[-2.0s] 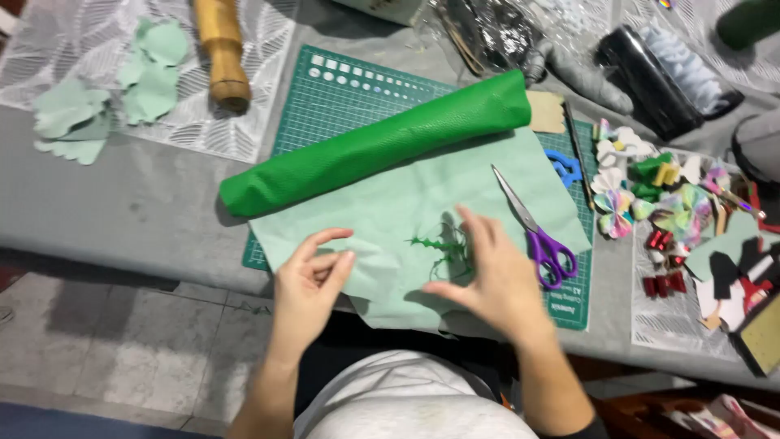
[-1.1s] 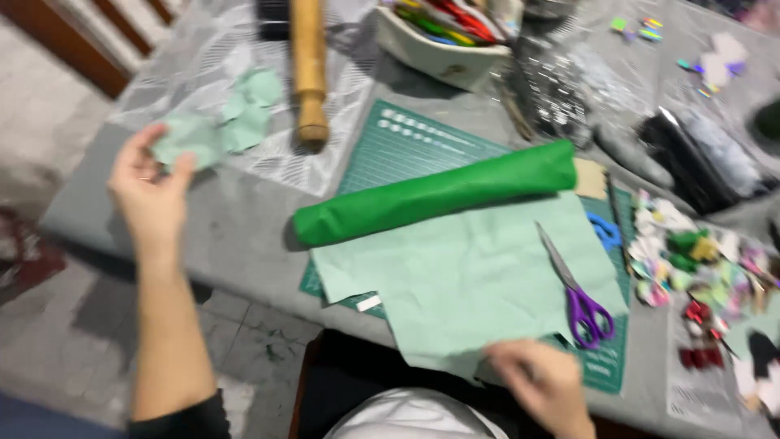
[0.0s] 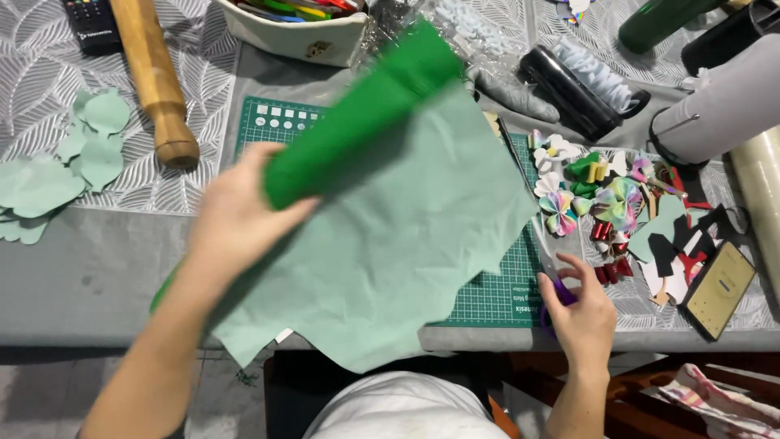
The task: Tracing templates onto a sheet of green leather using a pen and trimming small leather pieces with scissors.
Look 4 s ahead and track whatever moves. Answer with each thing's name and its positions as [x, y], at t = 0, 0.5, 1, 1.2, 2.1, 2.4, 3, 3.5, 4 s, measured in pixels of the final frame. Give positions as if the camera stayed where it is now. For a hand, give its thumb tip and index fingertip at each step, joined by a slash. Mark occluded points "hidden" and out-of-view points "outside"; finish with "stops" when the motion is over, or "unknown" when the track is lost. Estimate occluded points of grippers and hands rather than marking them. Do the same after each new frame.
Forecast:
rolled green leather sheet: [353, 207] [279, 168] [269, 182] [272, 171] [271, 157] [274, 159] [289, 161] [284, 151] [285, 210]
purple-handled scissors: [553, 280] [547, 255] [545, 262] stops
small white strip: [284, 334] [284, 330] [283, 326] [283, 325] [293, 313] [307, 313] hidden hidden hidden
left hand: [315, 203]/[282, 149] [206, 168]/[149, 143] [171, 107]/[191, 105] [164, 72]/[194, 82] [172, 56]/[210, 67] [173, 58]/[212, 70] [187, 53]/[230, 67] [185, 49]/[227, 65] [189, 129]/[208, 110]
right hand: [540, 277]/[564, 256] [538, 251]/[555, 235] [433, 307]/[436, 287] [315, 361]/[299, 310] [297, 305]/[288, 273] [318, 324]/[340, 296] [305, 315]/[304, 309] [313, 276]/[300, 241] [340, 348]/[331, 338]

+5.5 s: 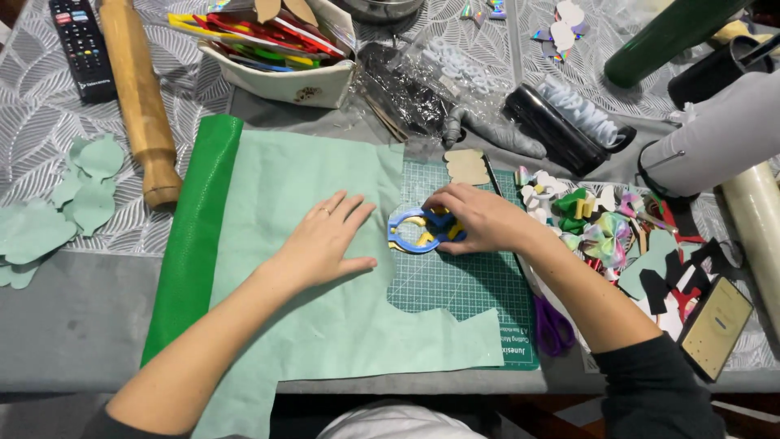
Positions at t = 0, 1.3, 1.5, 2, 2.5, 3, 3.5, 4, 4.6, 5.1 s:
rolled green leather sheet: [286, 256] [282, 274] stops
blue double-loop bow template: [429, 228] [469, 146] [465, 161] [477, 180] stops
yellow bow template: [422, 230] [450, 185] stops
white double-loop bow template: hidden hidden hidden hidden [349, 89] [377, 201] [377, 201] [377, 201] [387, 204] [385, 216]
red bow-tail template: hidden hidden hidden hidden hidden hidden hidden [332, 13] [469, 227] [479, 221]
left hand: [371, 265]/[369, 207] [373, 244]/[365, 188] [373, 245]/[364, 189] [370, 244]/[362, 189] [372, 245]/[363, 191] [374, 245]/[365, 191] [372, 244]/[363, 189] [374, 242]/[364, 187] [370, 221]/[358, 204] [350, 214]/[352, 214]
right hand: [441, 249]/[430, 205] [487, 159]/[476, 130] [458, 124]/[453, 121] [314, 28]/[323, 23] [395, 74]/[396, 69] [356, 80]/[351, 67] [326, 40]/[324, 38] [348, 19]/[346, 8] [487, 230]/[480, 222] [483, 276]/[482, 253]

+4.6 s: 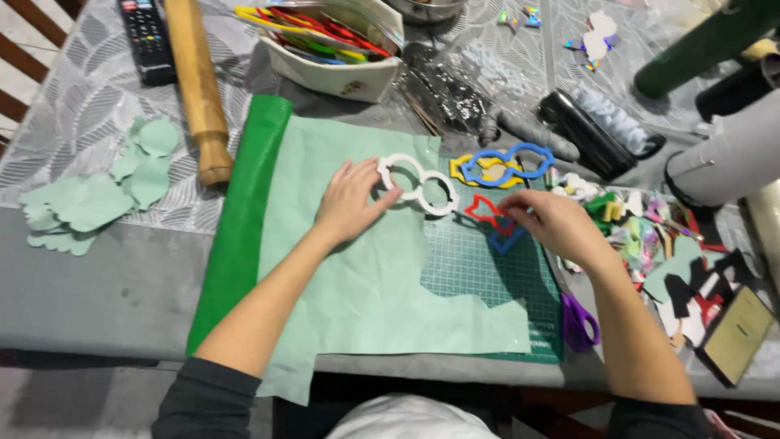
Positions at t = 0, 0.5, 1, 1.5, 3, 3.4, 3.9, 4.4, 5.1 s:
white double-loop bow template: [417, 185] [415, 195] [448, 306] [471, 328] [475, 322] stops
left hand: [400, 200]/[387, 185] [383, 190]/[384, 192] [409, 311]/[409, 310] [435, 375]/[427, 340] [467, 349]/[452, 293] stops
right hand: [510, 216]/[504, 208] [503, 259]/[504, 237] [477, 350]/[495, 289] [505, 351]/[508, 326] [489, 355]/[508, 300] [492, 351]/[509, 301] stops

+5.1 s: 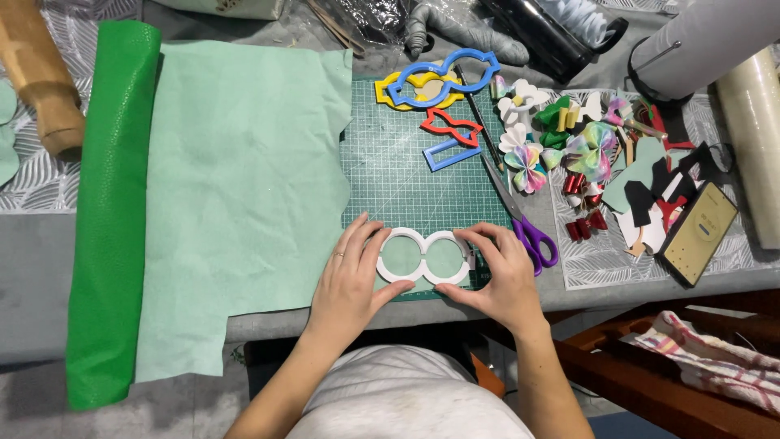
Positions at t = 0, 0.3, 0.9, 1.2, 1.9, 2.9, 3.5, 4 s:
black pencil: [477, 118] [477, 118] [477, 118] [477, 118] [477, 118] [480, 115] [497, 215] [470, 247]
left hand: [411, 285]/[386, 230] [411, 283]/[387, 231] [412, 282]/[387, 232] [414, 282]/[386, 230] [412, 283]/[387, 231] [416, 287]/[409, 232] stops
right hand: [439, 283]/[460, 233] [442, 287]/[460, 234] [443, 284]/[462, 233] [443, 283]/[462, 234] [442, 283]/[460, 235] [491, 140]/[498, 128] [463, 240]/[474, 223] [419, 251]/[439, 246]

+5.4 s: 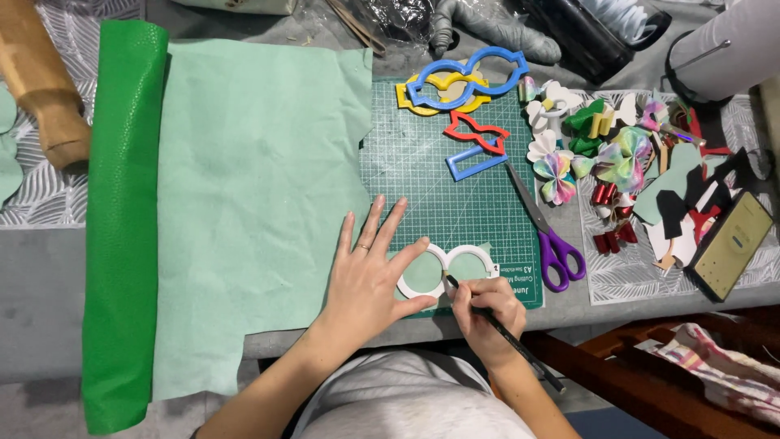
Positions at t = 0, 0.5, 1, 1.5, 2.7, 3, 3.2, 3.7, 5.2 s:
black pencil: [506, 333] [493, 309] [482, 298] [486, 294] [468, 227] [463, 206] [464, 206] [486, 203] [542, 271]
right hand: [457, 285]/[480, 295] [441, 277]/[465, 283] [430, 273]/[450, 274] [433, 275]/[454, 275] [438, 265]/[452, 251] [438, 255]/[454, 238] [439, 255]/[455, 240] [448, 240]/[460, 229] [474, 256]/[495, 255]

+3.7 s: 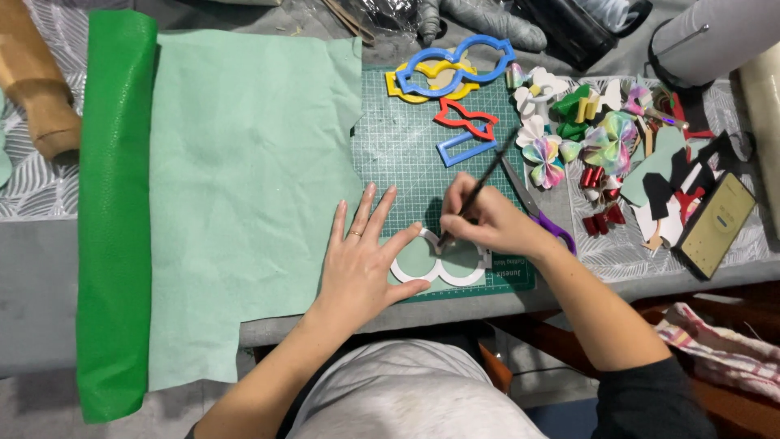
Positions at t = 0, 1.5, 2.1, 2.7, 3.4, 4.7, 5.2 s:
black pencil: [478, 188] [534, 254] [554, 300] [568, 292] [492, 289] [526, 273] [516, 217]
left hand: [426, 286]/[419, 228] [429, 288]/[421, 230] [430, 288]/[422, 229] [429, 287]/[421, 228] [435, 290]/[427, 226] [458, 288]/[462, 232] [457, 289]/[463, 233]
right hand: [442, 227]/[454, 216] [468, 242]/[488, 241] [493, 257]/[515, 262] [502, 259]/[523, 265] [461, 278]/[478, 234] [466, 261]/[487, 260] [475, 260]/[489, 248]

